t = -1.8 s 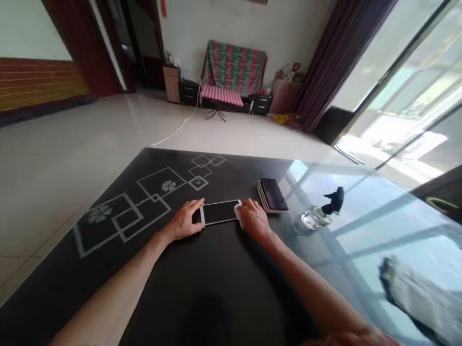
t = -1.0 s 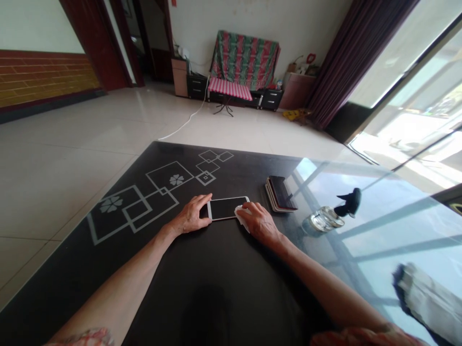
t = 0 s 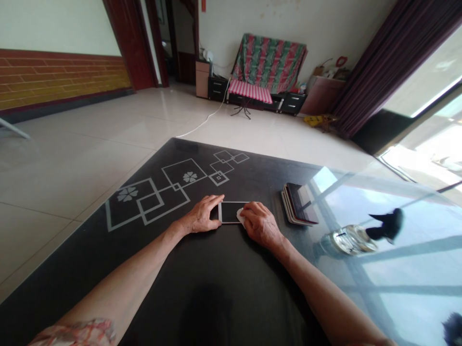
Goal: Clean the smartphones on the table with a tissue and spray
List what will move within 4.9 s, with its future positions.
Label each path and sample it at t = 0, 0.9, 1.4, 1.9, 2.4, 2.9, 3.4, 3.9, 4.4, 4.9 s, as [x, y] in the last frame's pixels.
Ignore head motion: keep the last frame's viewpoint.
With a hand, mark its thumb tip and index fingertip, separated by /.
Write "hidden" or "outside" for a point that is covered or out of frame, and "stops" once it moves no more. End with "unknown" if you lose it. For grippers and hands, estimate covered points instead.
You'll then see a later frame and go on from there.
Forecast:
white tissue: [240, 215] [238, 214] [242, 208] [228, 211] [226, 217] [226, 220] [245, 207] [228, 213] [258, 207] [267, 222]
right hand: [247, 217]/[240, 215] [241, 214]/[237, 212] [245, 210]/[240, 207] [232, 215]/[226, 206] [231, 219]/[223, 212] [231, 224]/[224, 218] [249, 209]/[245, 204] [234, 216]/[226, 209] [263, 206]/[255, 204] [273, 224]/[262, 218]

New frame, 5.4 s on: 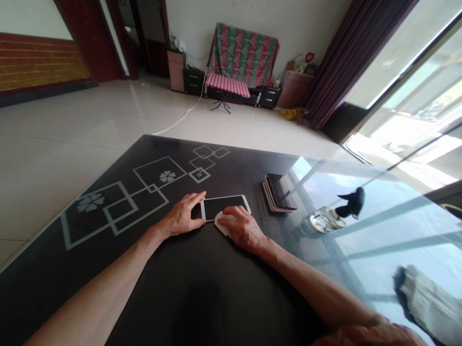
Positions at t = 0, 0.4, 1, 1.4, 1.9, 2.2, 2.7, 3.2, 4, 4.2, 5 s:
white smartphone: [225, 207] [222, 208] [205, 204] [206, 203] [215, 198] stops
white tissue: [220, 223] [244, 203] [244, 203] [243, 204] [243, 205] [243, 207] [241, 209] [241, 209] [242, 211] [240, 212] [238, 213]
left hand: [202, 218]/[208, 192] [205, 221]/[208, 195] [197, 212]/[204, 185] [217, 216]/[224, 192] [221, 209]/[230, 185] [223, 211]/[232, 185] stops
right hand: [230, 224]/[219, 222] [253, 199]/[245, 197] [253, 201]/[245, 196] [251, 200]/[243, 198] [252, 202]/[243, 199] [251, 204]/[242, 200] [246, 208]/[237, 202] [246, 210]/[239, 202] [247, 210]/[240, 202] [245, 212]/[237, 204] [243, 214]/[235, 206]

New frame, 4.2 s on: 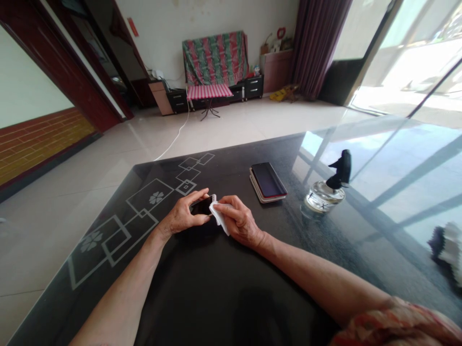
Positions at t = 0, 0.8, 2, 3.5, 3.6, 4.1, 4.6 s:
white smartphone: [197, 209] [198, 209] [196, 210] [192, 223] [193, 223] [198, 217] [198, 221]
white tissue: [218, 214] [217, 216] [216, 226] [222, 210] stops
left hand: [208, 217]/[209, 190] [208, 218]/[209, 190] [207, 214]/[208, 187] [171, 234]/[206, 219] [177, 235]/[209, 221] [209, 232]/[215, 205] [205, 231]/[216, 212]
right hand: [224, 213]/[213, 207] [223, 216]/[211, 210] [224, 219]/[209, 216] [230, 202]/[221, 201] stops

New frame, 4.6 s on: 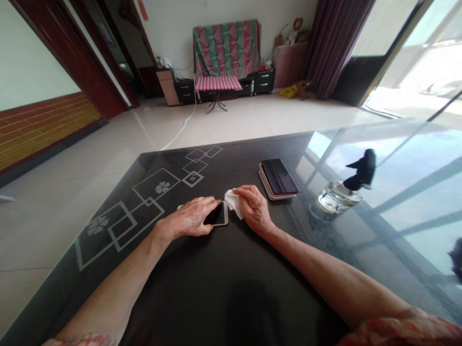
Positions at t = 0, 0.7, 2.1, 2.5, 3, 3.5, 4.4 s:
white smartphone: [205, 213] [204, 204] [202, 204] [206, 208] [211, 212] [206, 208] [210, 212]
white tissue: [232, 202] [234, 202] [226, 220] [231, 216] [235, 212] [232, 217] [235, 215]
left hand: [212, 224]/[224, 206] [204, 215]/[216, 189] [205, 214]/[213, 188] [208, 219]/[219, 192] [212, 225]/[225, 195] [209, 219]/[218, 191] [211, 223]/[223, 195]
right hand: [242, 195]/[233, 193] [242, 196]/[233, 193] [232, 210]/[221, 205] [235, 204]/[226, 200] [239, 199]/[230, 196] [235, 206]/[224, 202] [237, 202]/[228, 199]

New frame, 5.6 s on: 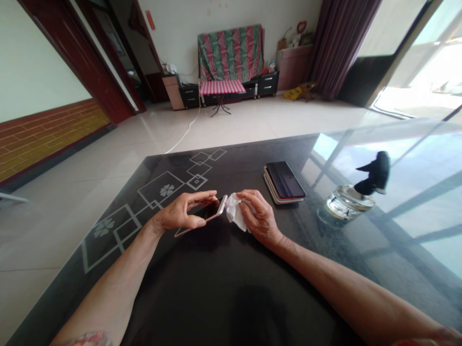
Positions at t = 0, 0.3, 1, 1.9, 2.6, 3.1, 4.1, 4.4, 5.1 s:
white smartphone: [203, 214] [207, 213] [215, 220] [216, 217] [216, 217] [212, 215] [209, 215] [214, 211] [281, 175]
white tissue: [235, 211] [233, 224] [241, 207] [238, 209] [267, 251] stops
left hand: [204, 222]/[217, 193] [208, 224]/[219, 192] [205, 233]/[237, 220] [191, 212]/[198, 196] [195, 229]/[197, 210] [194, 228]/[196, 208] [194, 226]/[200, 212] [202, 220]/[205, 209] [280, 182]/[283, 173]
right hand: [243, 202]/[237, 197] [239, 210]/[232, 207] [250, 197]/[244, 194] [245, 197]/[239, 193] [275, 217]/[268, 211] [214, 238]/[220, 212] [217, 215]/[215, 205] [224, 211]/[221, 196] [296, 176]/[290, 169]

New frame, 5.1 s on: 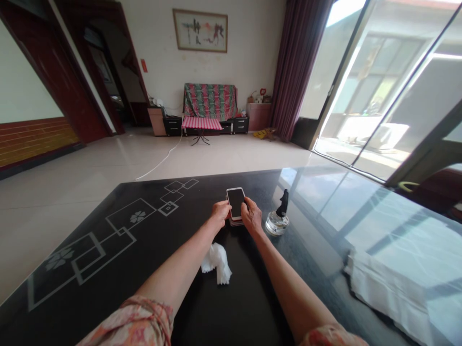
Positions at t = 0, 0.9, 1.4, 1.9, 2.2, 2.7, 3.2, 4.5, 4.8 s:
white smartphone: [236, 203] [238, 206] [235, 206] [236, 207] [235, 205] [233, 205] [201, 213] [79, 263] [78, 263]
stack of dark smartphones: [237, 221] [237, 221] [234, 215] [236, 216] [234, 216] [231, 220] [191, 240] [56, 303] [52, 306]
left hand: [234, 208]/[236, 202] [228, 209]/[229, 209] [228, 211]/[232, 214] [229, 210]/[231, 214] [227, 209]/[229, 213] [228, 211]/[226, 213] [193, 224]/[196, 223] [55, 285]/[65, 273] [53, 285]/[61, 272]
right hand: [245, 204]/[243, 198] [248, 205]/[251, 200] [243, 207]/[241, 203] [243, 203]/[241, 207] [240, 202]/[239, 204] [238, 210]/[237, 208] [207, 221]/[205, 220] [85, 273]/[86, 270] [81, 285]/[93, 260]

